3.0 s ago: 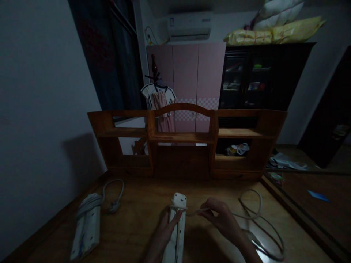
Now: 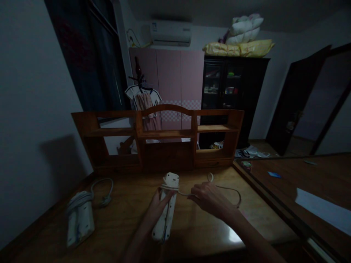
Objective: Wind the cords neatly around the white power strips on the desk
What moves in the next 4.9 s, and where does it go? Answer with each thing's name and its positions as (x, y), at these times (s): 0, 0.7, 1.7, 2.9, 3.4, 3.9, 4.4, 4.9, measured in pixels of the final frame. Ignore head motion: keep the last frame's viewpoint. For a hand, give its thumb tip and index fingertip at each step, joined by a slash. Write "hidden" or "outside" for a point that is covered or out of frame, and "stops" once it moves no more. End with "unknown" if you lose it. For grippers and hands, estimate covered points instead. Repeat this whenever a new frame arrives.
cream-white power strip with cord: (166, 207) (182, 204) (174, 208) (185, 230) (201, 227) (185, 206) (178, 204) (170, 204)
left hand: (173, 190)/(171, 189) (195, 204)/(192, 191) (186, 197)/(182, 195) (202, 209)/(202, 209) (211, 216)/(205, 204) (188, 192)/(194, 192) (184, 187)/(188, 196) (177, 188)/(180, 195)
right hand: (191, 196)/(196, 197) (190, 201)/(191, 199) (185, 190)/(188, 194) (188, 201)/(190, 194) (188, 182)/(190, 189) (195, 184)/(201, 198) (199, 197)/(201, 200) (195, 195)/(194, 195)

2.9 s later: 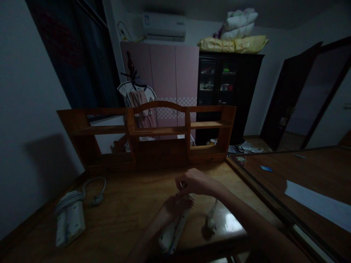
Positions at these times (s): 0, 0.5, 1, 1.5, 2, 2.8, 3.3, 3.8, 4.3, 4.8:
cream-white power strip with cord: (175, 225) (191, 221) (176, 202) (170, 200) (161, 201) (163, 197) (166, 196) (172, 198) (167, 194) (172, 199)
left hand: (192, 203)/(193, 204) (199, 209)/(196, 199) (178, 188)/(184, 187) (175, 183)/(180, 191) (168, 184)/(172, 191) (170, 181)/(168, 180) (172, 183)/(167, 178) (178, 195)/(166, 174) (173, 192)/(171, 186) (177, 194)/(173, 187)
right hand: (178, 197)/(181, 190) (179, 178)/(182, 185) (187, 180)/(193, 194) (191, 192)/(193, 195) (186, 190)/(186, 190) (188, 188)/(187, 190) (185, 194)/(182, 195) (190, 194)/(183, 192) (188, 184)/(185, 184) (186, 194)/(187, 196)

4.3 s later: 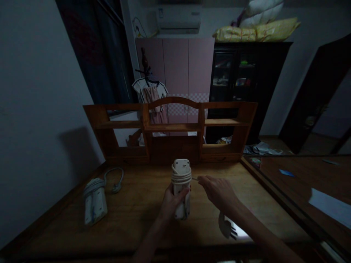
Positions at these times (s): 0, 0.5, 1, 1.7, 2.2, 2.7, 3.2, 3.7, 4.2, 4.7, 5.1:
cream-white power strip with cord: (182, 190) (186, 195) (190, 194) (189, 192) (179, 184) (188, 185) (191, 190) (187, 196) (191, 198) (195, 212) (192, 210)
left hand: (188, 188)/(185, 183) (192, 191)/(187, 184) (201, 202)/(189, 183) (196, 191)/(187, 181) (185, 184)/(177, 175) (186, 191)/(186, 178) (196, 186)/(194, 185) (186, 183)/(191, 187) unknown
right hand: (203, 183)/(199, 182) (200, 191)/(201, 194) (202, 187)/(209, 192) (201, 181)/(208, 185) (209, 184)/(207, 188) (201, 194)/(197, 200) (204, 172)/(202, 181) (198, 188)/(196, 176) (207, 182)/(210, 166) (206, 188)/(202, 200) (207, 206)/(202, 202)

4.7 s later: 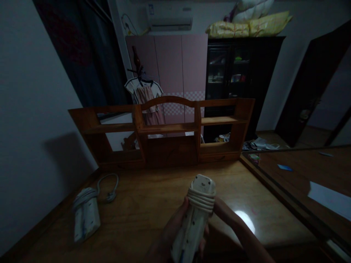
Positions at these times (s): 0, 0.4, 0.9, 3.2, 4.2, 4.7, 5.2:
cream-white power strip with cord: (195, 221) (192, 219) (195, 212) (236, 174) (233, 173) stops
white power strip with grey-white cord: (87, 215) (87, 215) (87, 215) (87, 215) hidden hidden (168, 173)
left hand: (186, 197)/(209, 222) (196, 212)/(200, 214) (203, 212)/(199, 195) (239, 164)/(223, 161) unknown
right hand: (206, 193)/(201, 206) (207, 213)/(202, 209) (207, 205)/(204, 188) (250, 167)/(251, 168) unknown

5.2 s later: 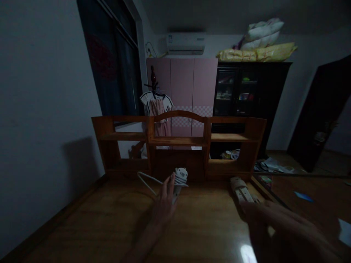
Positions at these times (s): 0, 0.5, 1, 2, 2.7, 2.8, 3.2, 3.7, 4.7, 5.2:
white power strip with grey-white cord: (174, 188) (193, 205) (192, 207) (186, 196) (184, 193) (184, 193) (183, 194) (186, 200) (184, 201) (179, 190)
left hand: (173, 196)/(174, 177) (185, 209)/(195, 203) (191, 215)/(196, 199) (188, 203)/(182, 183) (186, 201)/(180, 181) (186, 201)/(180, 181) (185, 202)/(180, 181) (188, 208)/(190, 188) (188, 207)/(187, 186) (183, 194)/(174, 178)
right hand: (249, 222)/(242, 207) (213, 191)/(210, 188) (210, 193)/(206, 196) (197, 204)/(196, 202) (202, 197)/(202, 198) stops

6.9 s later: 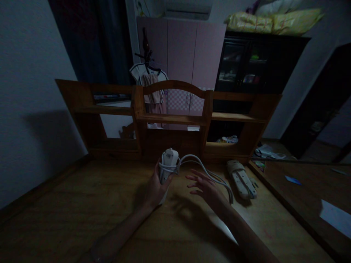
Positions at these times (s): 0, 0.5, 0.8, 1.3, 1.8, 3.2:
white power strip with grey-white cord: (166, 174) (177, 180) (177, 180) (176, 178) (176, 177) (178, 181)
left hand: (172, 174)/(159, 158) (181, 187)/(169, 162) (181, 185)/(170, 163) (181, 183)/(172, 162) (181, 183)/(170, 161) (183, 188)/(176, 164)
right hand: (200, 179)/(193, 172) (188, 196)/(184, 183) (192, 190)/(190, 189) (208, 175)/(201, 177) (208, 175)/(200, 174) (213, 175)/(208, 167)

